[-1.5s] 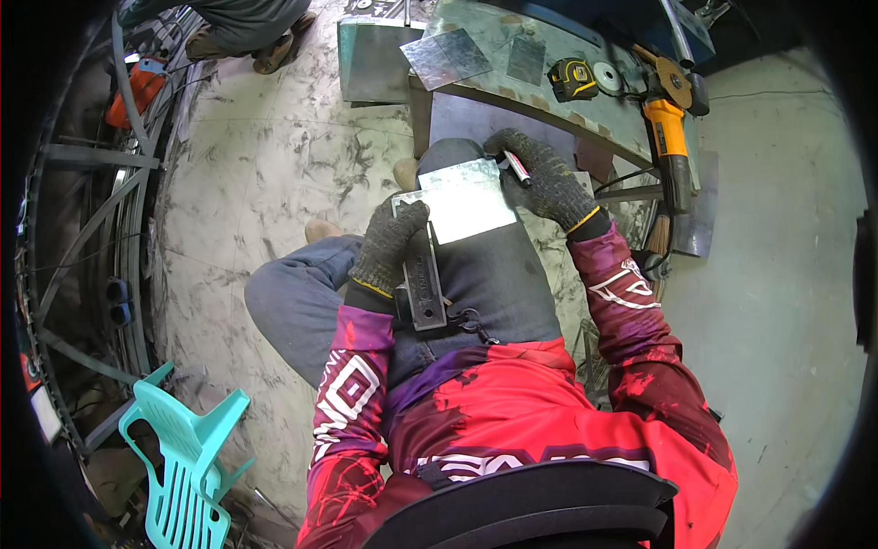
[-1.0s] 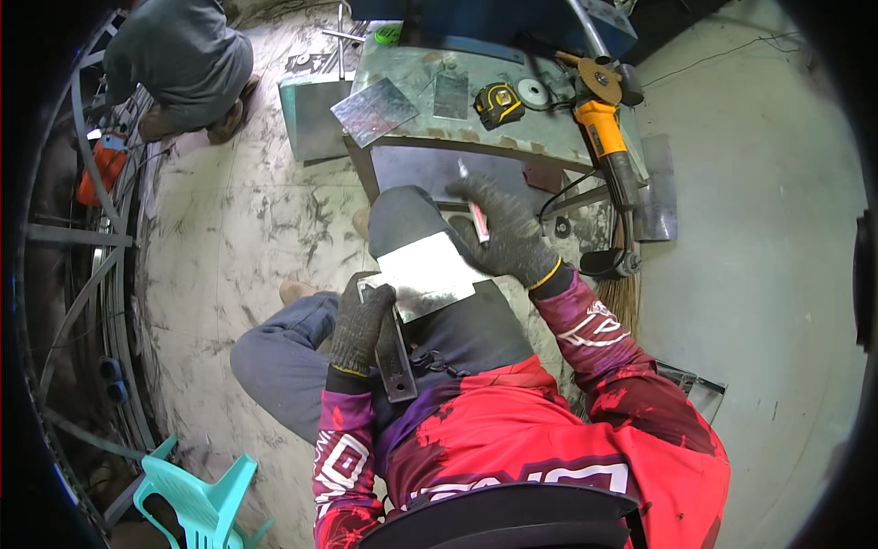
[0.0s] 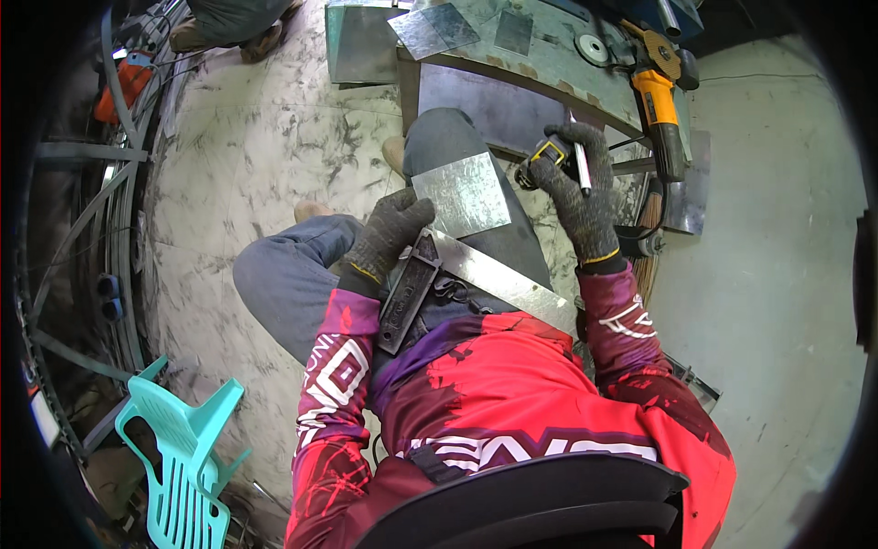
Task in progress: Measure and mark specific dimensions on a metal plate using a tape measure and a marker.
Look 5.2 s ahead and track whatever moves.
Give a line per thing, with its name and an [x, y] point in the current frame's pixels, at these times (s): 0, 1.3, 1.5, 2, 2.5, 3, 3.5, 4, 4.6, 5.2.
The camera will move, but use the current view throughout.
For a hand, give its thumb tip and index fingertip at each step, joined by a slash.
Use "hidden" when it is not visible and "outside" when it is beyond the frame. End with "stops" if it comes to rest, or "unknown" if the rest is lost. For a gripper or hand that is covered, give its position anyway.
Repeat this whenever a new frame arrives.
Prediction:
square shiny metal plate: [461, 196] [453, 156] [453, 156] [454, 157] [452, 164] [444, 164] [438, 164] [452, 161] stops
steel try square with black handle: [446, 257] [451, 301] [445, 288] [439, 277] stops
white and red marker: [582, 165] [574, 154] [575, 153] [570, 144] [562, 151] [502, 151] [493, 157] [555, 149] [538, 211] [561, 157]
yellow and black tape measure: [549, 155] [538, 144] [541, 143] [534, 140] [526, 146] [467, 156] [460, 163] [519, 144] [496, 206] [534, 156]
left hand: [433, 210]/[433, 211] [433, 281]/[425, 283] [416, 244]/[412, 252] [433, 179]/[425, 186] [434, 180]/[421, 189] [428, 177]/[422, 183] [422, 193]/[413, 196] [410, 188]/[407, 193] [466, 223]/[456, 181] [413, 207]/[396, 174]
right hand: [535, 163]/[561, 131] [522, 150]/[556, 121] [524, 150]/[555, 122] [520, 147]/[551, 113] [512, 159]/[541, 122] [457, 174]/[475, 124] [451, 180]/[468, 130] [506, 157]/[530, 123] [486, 237]/[505, 189] [525, 167]/[545, 135]

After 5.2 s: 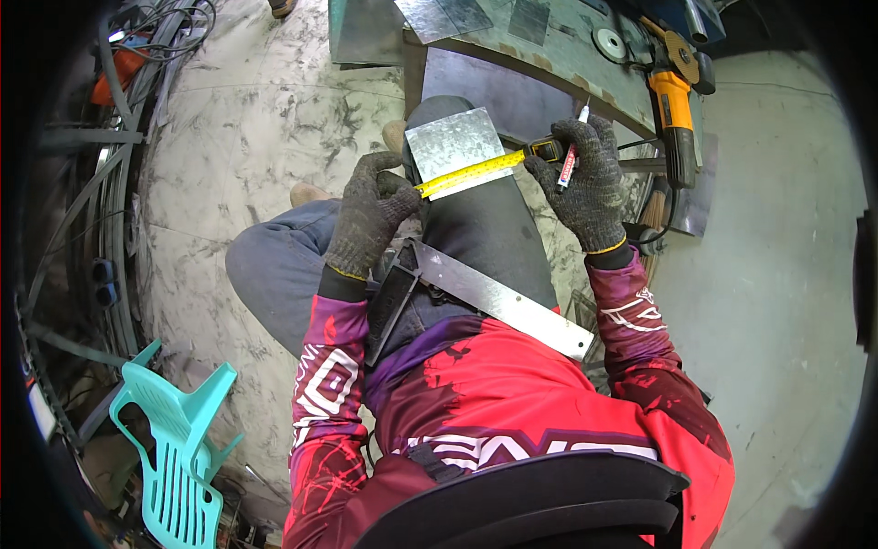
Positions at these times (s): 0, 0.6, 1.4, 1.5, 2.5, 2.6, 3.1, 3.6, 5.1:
white and red marker: [572, 154] [556, 166] [573, 165] [573, 166] [575, 161] [579, 161] [568, 196] [567, 163] [565, 137]
yellow and black tape measure: [545, 151] [528, 162] [533, 166] [534, 166] [534, 164] [536, 164] [535, 180] [532, 181] [533, 172]
left hand: [415, 197]/[398, 160] [432, 194]/[423, 168] [430, 192]/[426, 175] [430, 193]/[426, 176] [435, 195]/[426, 183] [436, 195]/[424, 184] [433, 191]/[429, 178] [437, 186]/[431, 174] [439, 198]/[435, 164]
right hand: [533, 161]/[556, 130] [520, 174]/[543, 142] [532, 168]/[547, 141] [533, 169]/[548, 141] [533, 166]/[549, 132] [538, 162]/[557, 131] [530, 188]/[543, 158] [536, 171]/[536, 151] [529, 127]/[520, 132]

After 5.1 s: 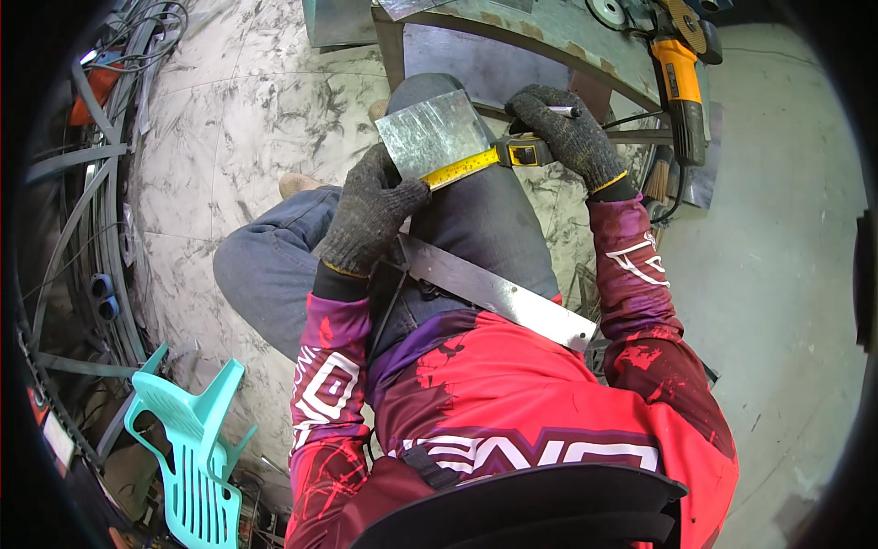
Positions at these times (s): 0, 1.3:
white and red marker: [560, 111] [579, 125]
left hand: [424, 186]/[418, 149] [409, 188]/[398, 174]
right hand: [520, 102]/[510, 107] [542, 102]/[542, 89]

